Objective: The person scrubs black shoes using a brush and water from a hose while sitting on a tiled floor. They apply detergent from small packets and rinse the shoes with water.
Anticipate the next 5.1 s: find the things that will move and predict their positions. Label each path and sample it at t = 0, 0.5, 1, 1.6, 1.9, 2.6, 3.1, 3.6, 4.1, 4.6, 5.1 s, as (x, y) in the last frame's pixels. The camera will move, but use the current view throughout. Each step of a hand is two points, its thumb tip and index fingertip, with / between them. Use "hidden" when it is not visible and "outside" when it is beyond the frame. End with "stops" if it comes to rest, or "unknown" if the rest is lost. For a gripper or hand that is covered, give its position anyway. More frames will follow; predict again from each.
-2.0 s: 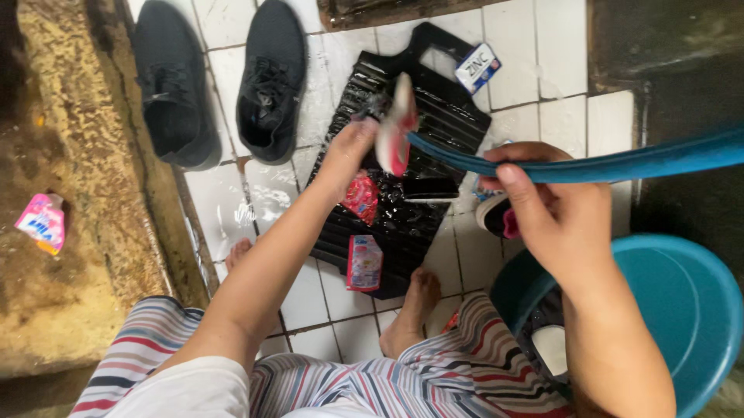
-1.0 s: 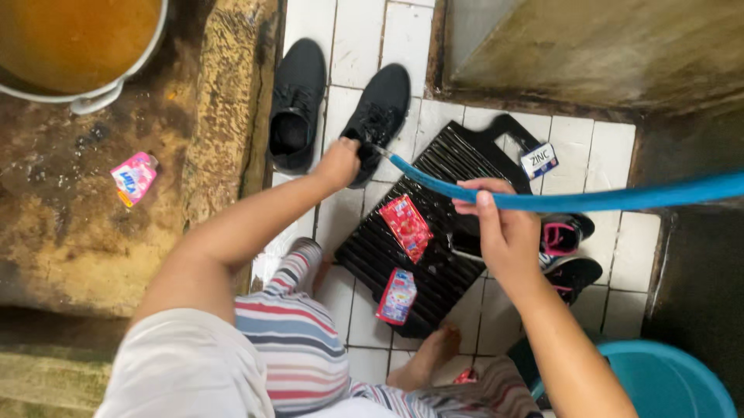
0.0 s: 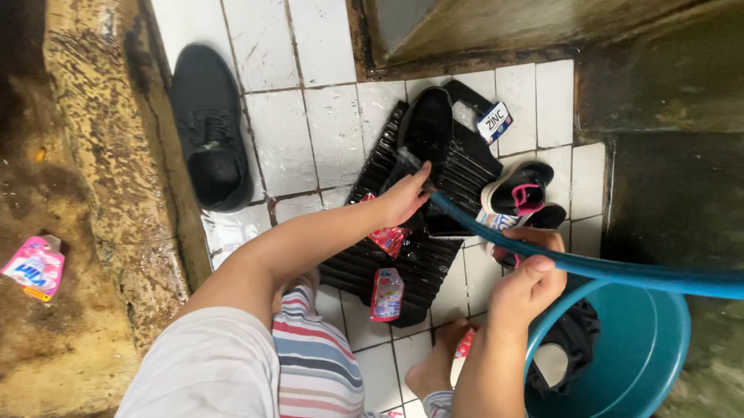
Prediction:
blue water hose: (575, 265) (615, 302) (592, 252) (544, 174) stops
black lace-up shoe: (423, 142) (428, 150) (427, 161) (413, 172) (412, 171) (408, 173) (412, 172) (415, 180) (405, 178) stops
left hand: (425, 162)/(441, 171) (414, 165)/(419, 176) (415, 179)/(413, 188) (407, 205)/(402, 226) (403, 204)/(399, 225) (401, 205)/(398, 190) (394, 200)/(396, 194) (411, 208)/(409, 202) (342, 136)/(332, 134) (403, 207)/(392, 175) (363, 227)/(362, 216)
right hand: (547, 263)/(511, 237) (553, 276)/(511, 244) (491, 202)/(475, 199) (436, 183)/(436, 181) (474, 180)/(461, 185) (414, 197)/(416, 189) (569, 236)/(565, 228) (444, 194)/(443, 192) (453, 208)/(460, 205) (423, 201)/(427, 194) (393, 254)/(395, 248)

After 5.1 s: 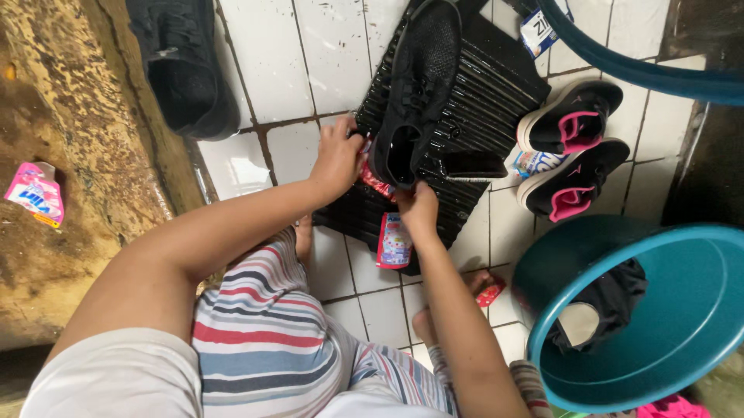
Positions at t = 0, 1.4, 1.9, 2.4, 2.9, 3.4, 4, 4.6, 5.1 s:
blue water hose: (622, 69) (622, 69) (622, 69) (622, 69) (622, 69) (622, 69) (680, 84) (647, 210) (656, 193)
black lace-up shoe: (420, 93) (410, 87) (410, 87) (417, 92) (413, 92) (413, 92) (431, 91) (434, 76) (435, 82)
red detergent packet: (374, 174) (386, 178) (390, 228) (392, 221) (406, 218) (379, 209) stops
left hand: (362, 159)/(361, 145) (395, 191)/(397, 197) (384, 241)/(401, 230) (378, 237)/(389, 217) (385, 234)/(389, 214) (387, 159)/(406, 137) (435, 95)/(445, 87) (444, 101)/(441, 85) (444, 105)/(442, 90)
right hand: (398, 190)/(401, 184) (403, 157)/(398, 167) (401, 203)/(401, 207) (408, 152)/(431, 148) (428, 168)/(425, 155) (485, 110)/(526, 79) (513, 68)/(522, 48) (515, 187)/(511, 180) (523, 168)/(528, 153)

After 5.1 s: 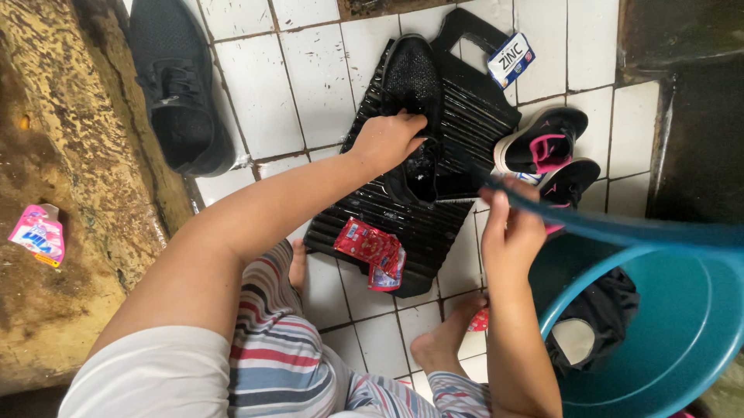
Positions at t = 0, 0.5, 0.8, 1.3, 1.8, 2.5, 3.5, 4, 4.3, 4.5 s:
blue water hose: (587, 225) (571, 75) stops
black lace-up shoe: (412, 120) (413, 112) (411, 113) (408, 97) (396, 119) (398, 117) (391, 126) (386, 121) (371, 133) (362, 142)
black scrub brush with white bristles: (458, 188) (458, 188) (458, 188) (458, 188) (458, 188) (458, 188) (458, 188) (462, 166) (476, 134) (399, 185)
left hand: (423, 139)/(419, 126) (416, 146)/(422, 136) (410, 147)/(419, 137) (407, 140)/(418, 128) (401, 155)/(412, 143) (403, 155)/(414, 142) (389, 151)/(402, 135) (434, 175)/(410, 161) (389, 185)/(387, 180) (375, 189)/(378, 174)
right hand: (495, 197)/(499, 183) (403, 164)/(396, 141) (395, 142)/(392, 122) (394, 136)/(397, 117) (384, 132)/(391, 110) (405, 176)/(406, 168) (418, 214)/(412, 200) (458, 182)/(462, 156) (463, 145)/(473, 120) (395, 187)/(396, 168)

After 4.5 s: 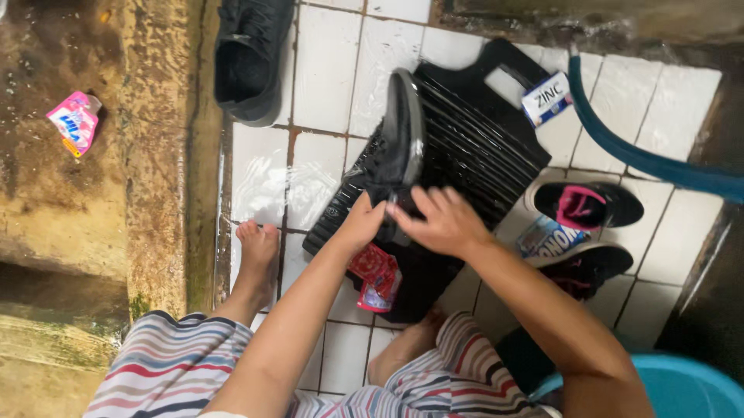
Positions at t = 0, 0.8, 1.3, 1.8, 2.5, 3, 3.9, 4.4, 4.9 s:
black lace-up shoe: (393, 153) (405, 151) (400, 152) (387, 157) (392, 158) (396, 151) (398, 140) (405, 133) (463, 139)
black scrub brush with white bristles: (416, 204) (438, 178) (442, 157) (424, 154) (420, 135) (391, 218) (421, 172) (450, 128) (537, 196)
left hand: (390, 202)/(397, 189) (378, 197)/(382, 195) (375, 198)/(382, 193) (370, 198)/(377, 189) (371, 199)/(380, 193) (371, 195)/(382, 190) (380, 185)/(382, 192) (389, 172)/(383, 181) (443, 149)/(473, 144)
right hand: (411, 205)/(418, 188) (433, 174)/(440, 152) (422, 172)/(423, 148) (416, 155)/(417, 125) (408, 158)/(404, 127) (393, 232)/(372, 217) (415, 204)/(400, 190) (438, 150)/(436, 122) (550, 217)/(565, 166)

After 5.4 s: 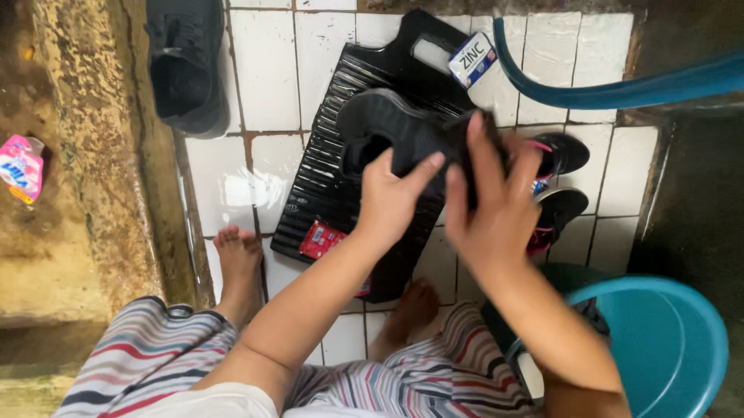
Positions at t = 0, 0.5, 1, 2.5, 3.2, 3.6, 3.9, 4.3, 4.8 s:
black lace-up shoe: (398, 137) (399, 146) (399, 181) (362, 120) (374, 137) (383, 143) (382, 142) (390, 149) (390, 145)
black scrub brush with white bristles: (474, 157) (494, 149) (434, 178) (406, 154) (396, 66) (402, 79) (400, 68) (400, 56) (416, 115)
left hand: (437, 167)/(433, 161) (395, 137)/(404, 128) (382, 163)/(393, 157) (351, 77)/(355, 71) (377, 98)/(381, 95) (383, 107)/(371, 108) (384, 106)/(373, 114) (393, 115)/(378, 122) (388, 109)/(377, 108)
right hand: (458, 172)/(481, 129) (477, 170)/(503, 124) (415, 193)/(427, 166) (397, 157)/(402, 123) (386, 90)/(388, 52) (388, 104)/(393, 65) (388, 92)/(394, 51) (385, 79)/(392, 39) (407, 138)/(414, 101)

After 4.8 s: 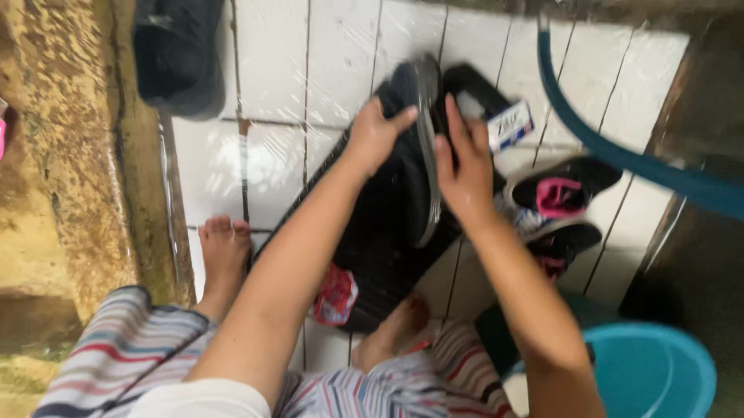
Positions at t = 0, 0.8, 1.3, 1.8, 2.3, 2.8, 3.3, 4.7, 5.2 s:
black lace-up shoe: (413, 151) (419, 168) (468, 216) (437, 203) (462, 213) (468, 196) (411, 167) (412, 179) (427, 195)
black scrub brush with white bristles: (449, 128) (500, 301) (494, 260) (456, 233) (503, 262) (500, 241) (451, 236) (437, 248) (481, 232)
left hand: (415, 112)/(401, 109) (419, 232)/(444, 232) (438, 199)/(476, 193) (432, 192)/(466, 187) (438, 193)/(476, 187) (446, 197)/(476, 168) (398, 227)/(427, 175) (371, 235)/(398, 207) (367, 266)/(415, 255)
right hand: (437, 152)/(448, 113) (501, 302)/(518, 275) (474, 262)/(510, 238) (437, 253)/(461, 247) (461, 251)/(498, 250) (500, 264)/(531, 235) (434, 260)/(468, 221) (395, 254)/(423, 215) (469, 232)/(494, 209)

